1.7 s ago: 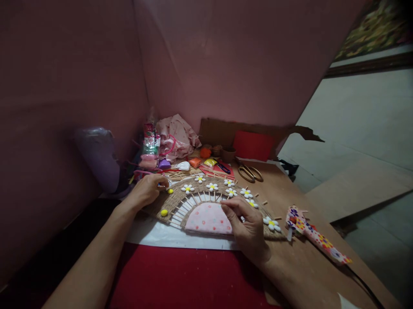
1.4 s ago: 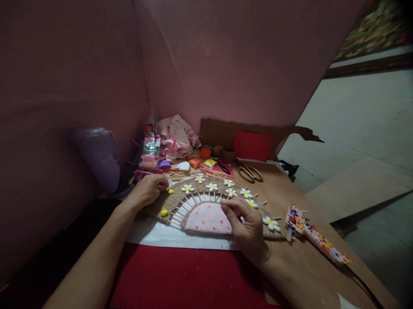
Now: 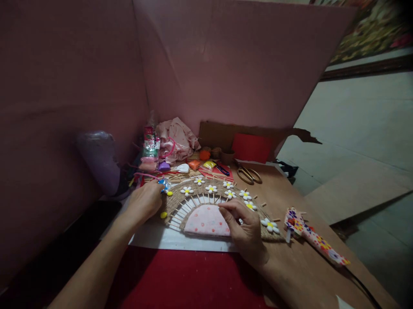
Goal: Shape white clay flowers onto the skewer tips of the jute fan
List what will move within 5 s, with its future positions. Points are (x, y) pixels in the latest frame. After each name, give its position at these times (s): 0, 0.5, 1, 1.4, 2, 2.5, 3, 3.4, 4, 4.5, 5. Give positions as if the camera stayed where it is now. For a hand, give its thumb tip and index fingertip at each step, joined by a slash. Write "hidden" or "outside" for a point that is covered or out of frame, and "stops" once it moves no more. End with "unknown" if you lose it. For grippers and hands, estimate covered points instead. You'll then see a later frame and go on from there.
white clay lump: (241, 221) (240, 221) (240, 221) (240, 220) (240, 221) (240, 220) (240, 220) (229, 206) (218, 206) (214, 211) (211, 211)
left hand: (156, 194)/(164, 194) (158, 195)/(169, 191) (157, 198)/(165, 198) (159, 200)/(166, 199) (157, 199)/(168, 193) (157, 198)/(170, 192) (162, 195)/(166, 200) (164, 191)/(171, 185) (219, 207)/(215, 207) (214, 209)/(211, 209) (214, 209)/(207, 211)
right hand: (222, 209)/(218, 209) (223, 209)/(219, 209) (223, 209)/(219, 210) (223, 209)/(218, 208) (223, 210)/(219, 210) (223, 209)/(219, 208) (222, 208)/(219, 208) (224, 211)/(223, 197) (214, 216)/(217, 192) (217, 213)/(213, 209) (215, 216)/(211, 214)

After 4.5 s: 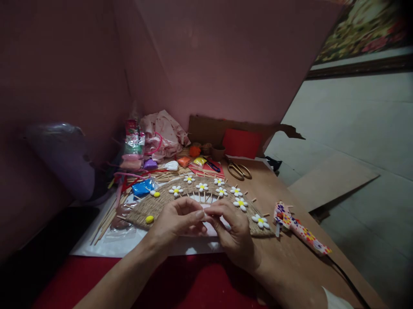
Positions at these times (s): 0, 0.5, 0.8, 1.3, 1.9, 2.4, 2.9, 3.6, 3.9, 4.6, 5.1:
left hand: (205, 212)/(202, 211) (205, 211)/(198, 214) (204, 211)/(201, 209) (204, 212)/(198, 213) (206, 219)/(198, 218) (203, 208)/(201, 215) (209, 215)/(204, 226) (208, 215)/(203, 223) (205, 212)/(201, 225) stops
right hand: (209, 216)/(204, 212) (206, 219)/(203, 217) (206, 218)/(204, 212) (204, 220)/(202, 216) (203, 225)/(205, 227) (208, 213)/(206, 212) (206, 219)/(207, 221) (205, 220)/(204, 218) (205, 220)/(202, 217) (205, 222)/(203, 215) (206, 219)/(206, 217)

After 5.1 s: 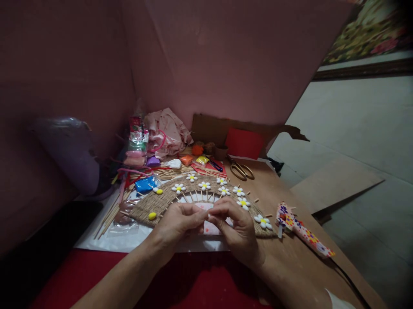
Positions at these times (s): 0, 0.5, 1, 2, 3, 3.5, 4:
white clay lump: (207, 213) (207, 212) (207, 212) (207, 212) (196, 204) hidden hidden
white clay petal: hidden hidden hidden hidden (205, 205) (160, 184) hidden
left hand: (210, 208)/(205, 224) (210, 209)/(205, 225) (210, 207)/(206, 224) (207, 205)/(203, 220) (199, 196)/(198, 208) (201, 213)/(203, 232) (204, 219)/(208, 239)
right hand: (210, 216)/(210, 215) (210, 216)/(207, 216) (210, 215)/(207, 216) (210, 213)/(210, 213) (211, 207)/(206, 207) (168, 184)/(163, 187) unknown

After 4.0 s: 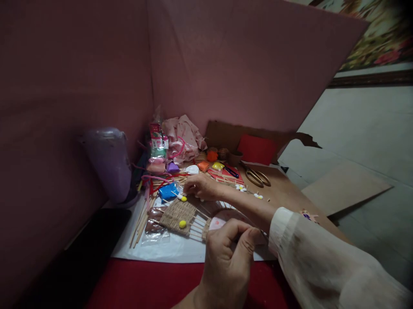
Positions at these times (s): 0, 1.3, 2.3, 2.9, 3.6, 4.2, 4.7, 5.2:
left hand: (253, 229)/(260, 249) (254, 232)/(260, 250) (256, 231)/(264, 249) (255, 231)/(260, 249) (255, 232)/(259, 250) (250, 225)/(254, 239) (233, 205)/(234, 209) (246, 211)/(238, 214)

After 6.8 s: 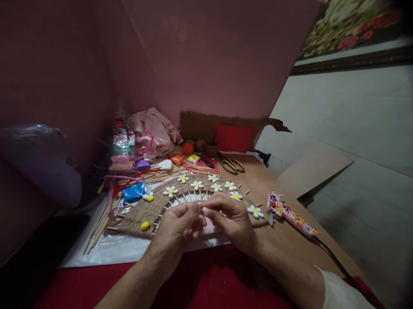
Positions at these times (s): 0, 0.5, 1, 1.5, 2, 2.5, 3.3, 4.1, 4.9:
left hand: (201, 202)/(204, 213) (200, 201)/(205, 201) (203, 205)/(199, 212) (200, 203)/(196, 205) (210, 211)/(203, 216) (209, 209)/(206, 210) (199, 203)/(196, 212) (205, 207)/(200, 219) (201, 203)/(196, 223)
right hand: (206, 212)/(202, 208) (206, 211)/(200, 209) (202, 214)/(199, 210) (210, 202)/(208, 205) (206, 206)/(204, 205) (208, 204)/(205, 206) (209, 206)/(209, 206) (202, 216)/(205, 214) (204, 214)/(203, 212)

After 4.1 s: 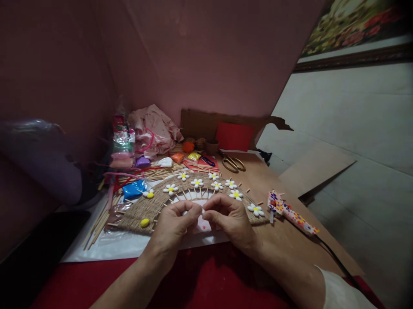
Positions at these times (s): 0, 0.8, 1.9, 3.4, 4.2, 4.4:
white clay lump: (203, 211) (202, 208) (209, 203) (205, 204) (205, 208) (206, 210)
left hand: (205, 204)/(200, 216) (201, 200)/(196, 220) (197, 205)/(195, 206) (197, 204)/(199, 201) (207, 203)/(202, 225) (207, 205)/(202, 224)
right hand: (202, 213)/(205, 211) (204, 211)/(203, 210) (212, 199)/(207, 199) (209, 200)/(209, 200) (208, 210)/(204, 202) (210, 205)/(203, 199)

